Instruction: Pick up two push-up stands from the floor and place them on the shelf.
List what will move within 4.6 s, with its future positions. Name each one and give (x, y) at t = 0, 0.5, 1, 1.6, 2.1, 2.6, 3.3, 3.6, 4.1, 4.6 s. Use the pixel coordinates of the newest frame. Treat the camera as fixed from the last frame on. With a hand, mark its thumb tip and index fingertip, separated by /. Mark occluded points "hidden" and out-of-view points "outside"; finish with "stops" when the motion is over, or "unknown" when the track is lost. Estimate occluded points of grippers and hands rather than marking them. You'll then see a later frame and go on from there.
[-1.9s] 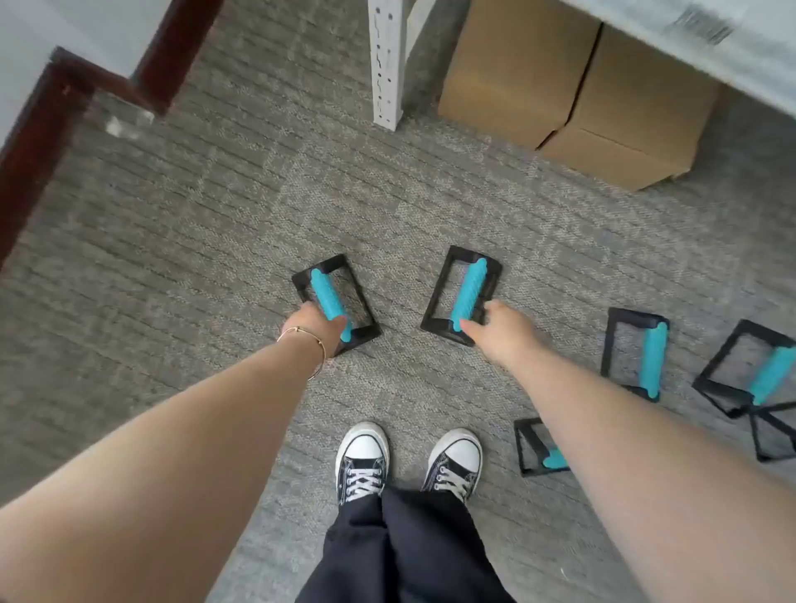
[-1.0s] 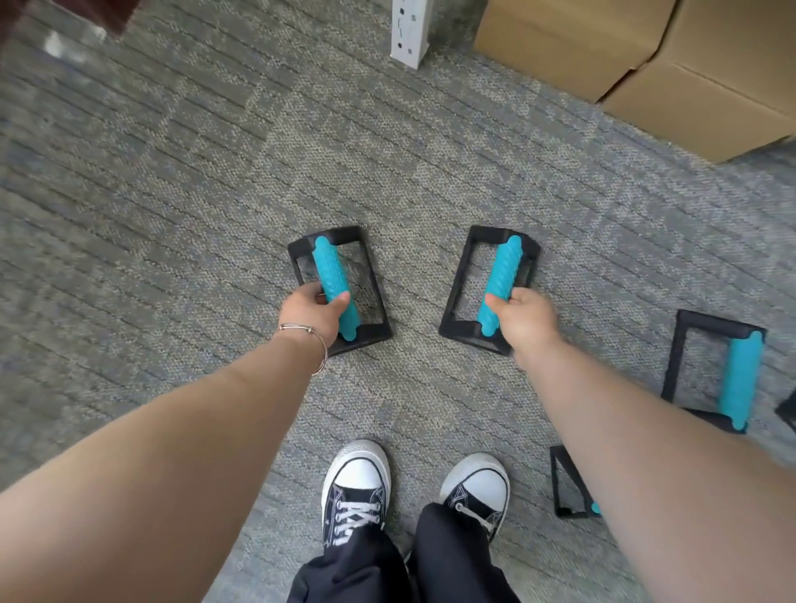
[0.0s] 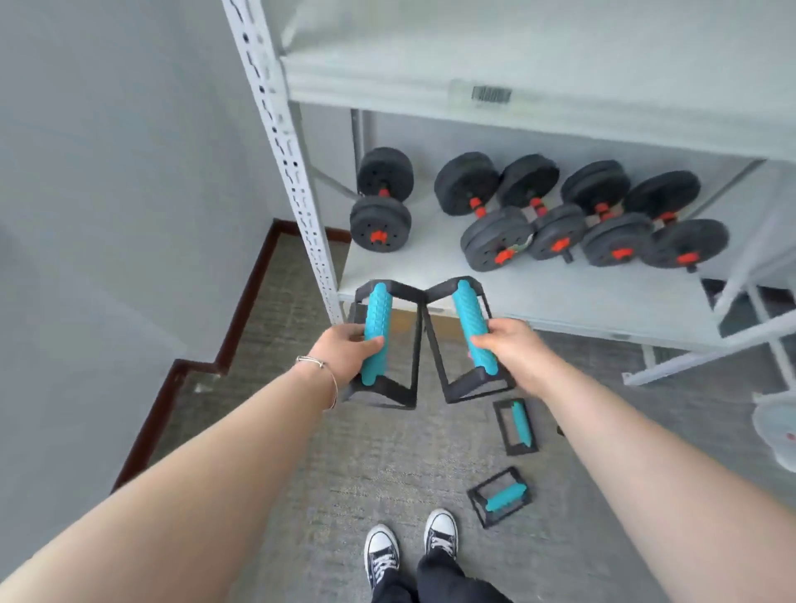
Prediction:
black push-up stand with teal grip: (384, 341) (406, 209) outside outside outside outside outside outside outside outside
black push-up stand with teal grip: (468, 338) (593, 200) outside outside outside outside outside stops
left hand: (384, 343)/(374, 338) (431, 192)/(398, 187) outside outside outside outside outside outside outside outside
right hand: (473, 349)/(470, 345) (568, 184)/(589, 186) outside outside outside outside outside outside outside outside

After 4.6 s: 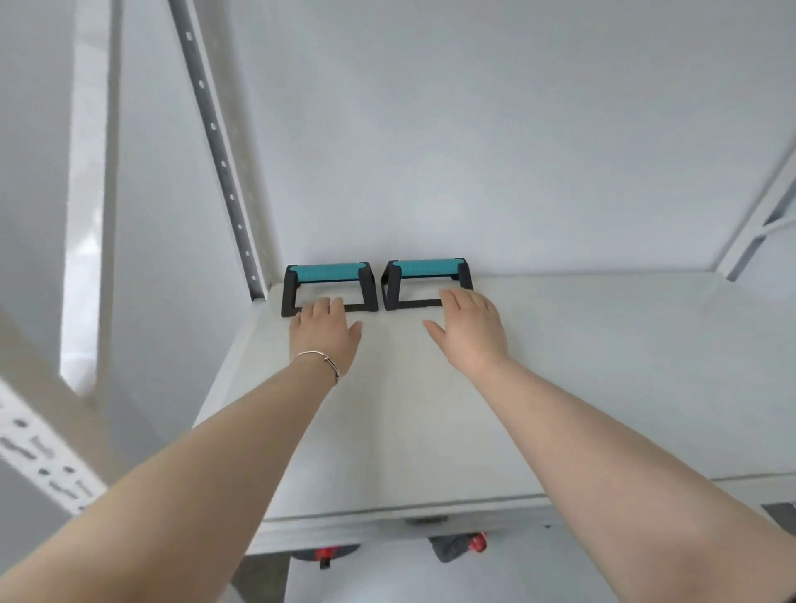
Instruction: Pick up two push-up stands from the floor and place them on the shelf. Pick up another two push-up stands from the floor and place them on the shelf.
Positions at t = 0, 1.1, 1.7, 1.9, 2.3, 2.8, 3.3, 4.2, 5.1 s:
left hand: (355, 321)/(336, 303) outside outside outside outside outside outside outside outside
right hand: (428, 320)/(445, 294) outside outside outside outside outside outside outside outside

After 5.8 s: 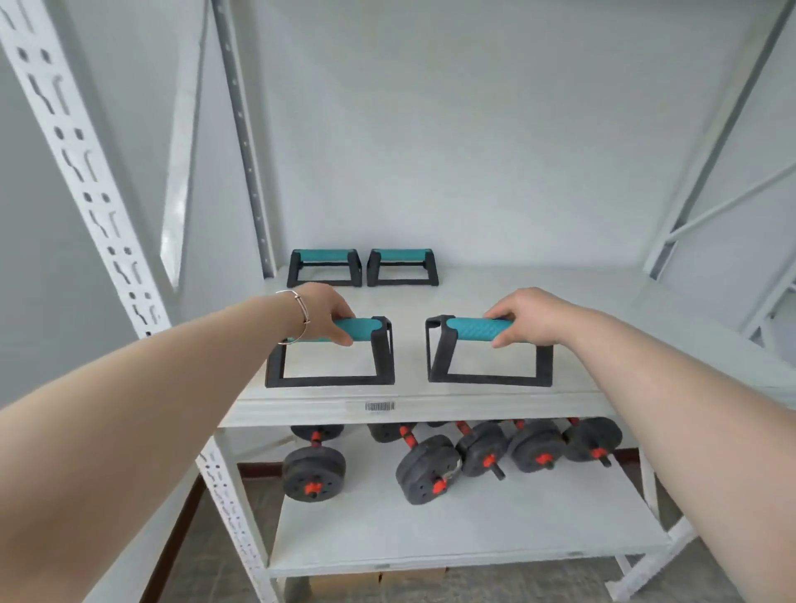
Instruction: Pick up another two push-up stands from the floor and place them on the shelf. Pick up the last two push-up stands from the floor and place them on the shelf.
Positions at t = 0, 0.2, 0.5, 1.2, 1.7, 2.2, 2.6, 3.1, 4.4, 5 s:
black push-up stand with teal grip: (331, 351) (313, 335) (312, 321) (317, 292) stops
black push-up stand with teal grip: (490, 351) (459, 331) (436, 317) (412, 293) stops
left hand: (352, 337)/(355, 326) (332, 329)/(337, 319) (327, 314)/(331, 307) (329, 285)/(333, 284) (330, 280)/(334, 279) (331, 280)/(336, 278) (332, 280)/(335, 278) (332, 279)/(335, 278) (366, 343)/(350, 321) (549, 486)/(524, 446)
right hand: (491, 343)/(478, 324) (460, 324)/(451, 309) (436, 310)/(429, 297) (411, 285)/(403, 280) (408, 281)/(401, 276) (407, 281)/(400, 274) (408, 280)/(401, 274) (407, 280)/(401, 273) (432, 339)/(448, 312) (610, 496)/(625, 464)

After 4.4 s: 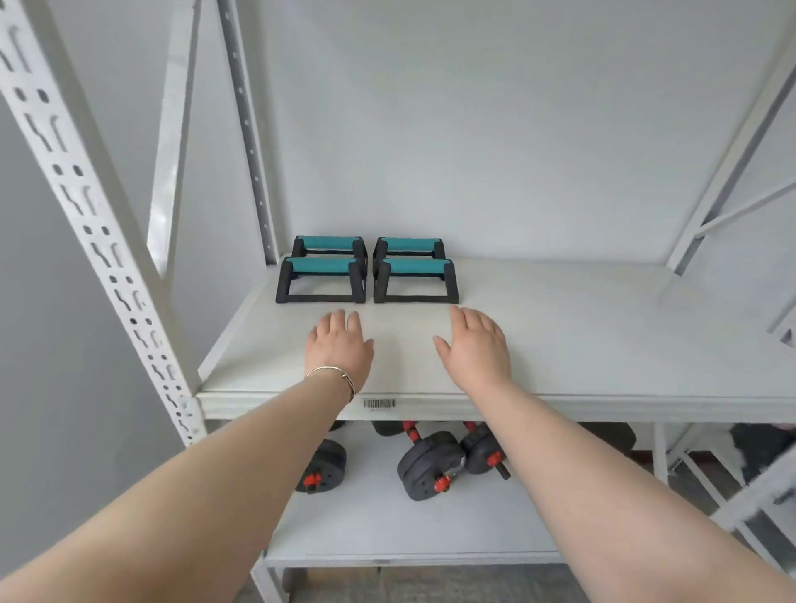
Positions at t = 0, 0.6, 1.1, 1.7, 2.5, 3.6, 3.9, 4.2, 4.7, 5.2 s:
black push-up stand with teal grip: hidden outside outside outside outside outside outside outside (718, 596) (638, 558)
black push-up stand with teal grip: hidden outside outside outside outside outside outside outside outside (781, 571)
left hand: (368, 336)/(351, 313) (562, 499)/(535, 454) (610, 575)/(595, 538) outside/(646, 575) outside outside outside outside/(690, 595) (713, 583)/(707, 581) (641, 543)/(640, 527)
right hand: (439, 334)/(456, 305) (629, 512)/(647, 477) outside outside outside outside outside outside outside outside

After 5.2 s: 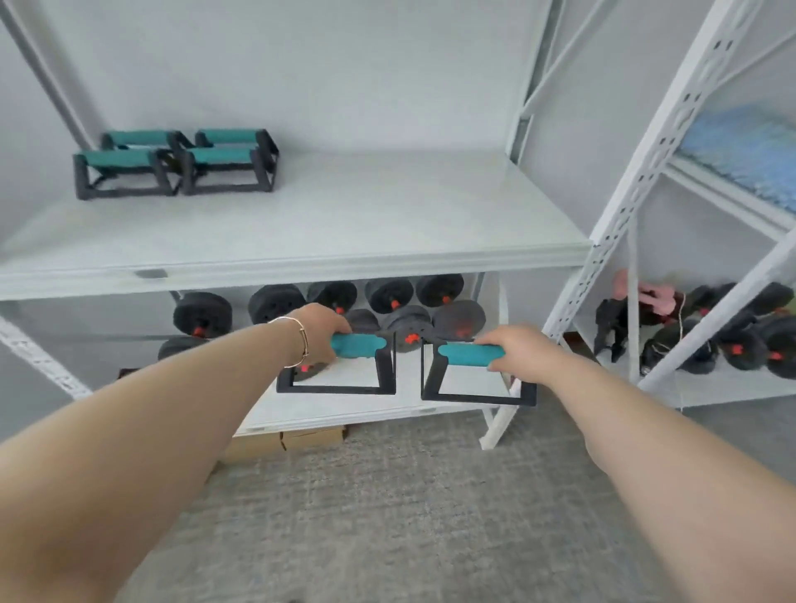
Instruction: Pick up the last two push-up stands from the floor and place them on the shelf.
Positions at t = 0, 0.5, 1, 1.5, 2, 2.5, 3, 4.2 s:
black push-up stand with teal grip: (337, 362) (136, 303) (44, 242) (94, 214) (98, 208) (99, 203) (106, 204) (107, 205)
black push-up stand with teal grip: (479, 370) (304, 287) (214, 232) (226, 203) stops
left hand: (335, 350)/(349, 343) (126, 292)/(152, 271) (24, 224)/(56, 211) (81, 197)/(104, 187) (91, 190)/(114, 185) (94, 184)/(116, 179) stops
right hand: (493, 369)/(476, 347) (313, 278)/(297, 258) (213, 219)/(205, 200) (224, 189)/(213, 181) (223, 186)/(214, 177) (218, 184)/(211, 175) stops

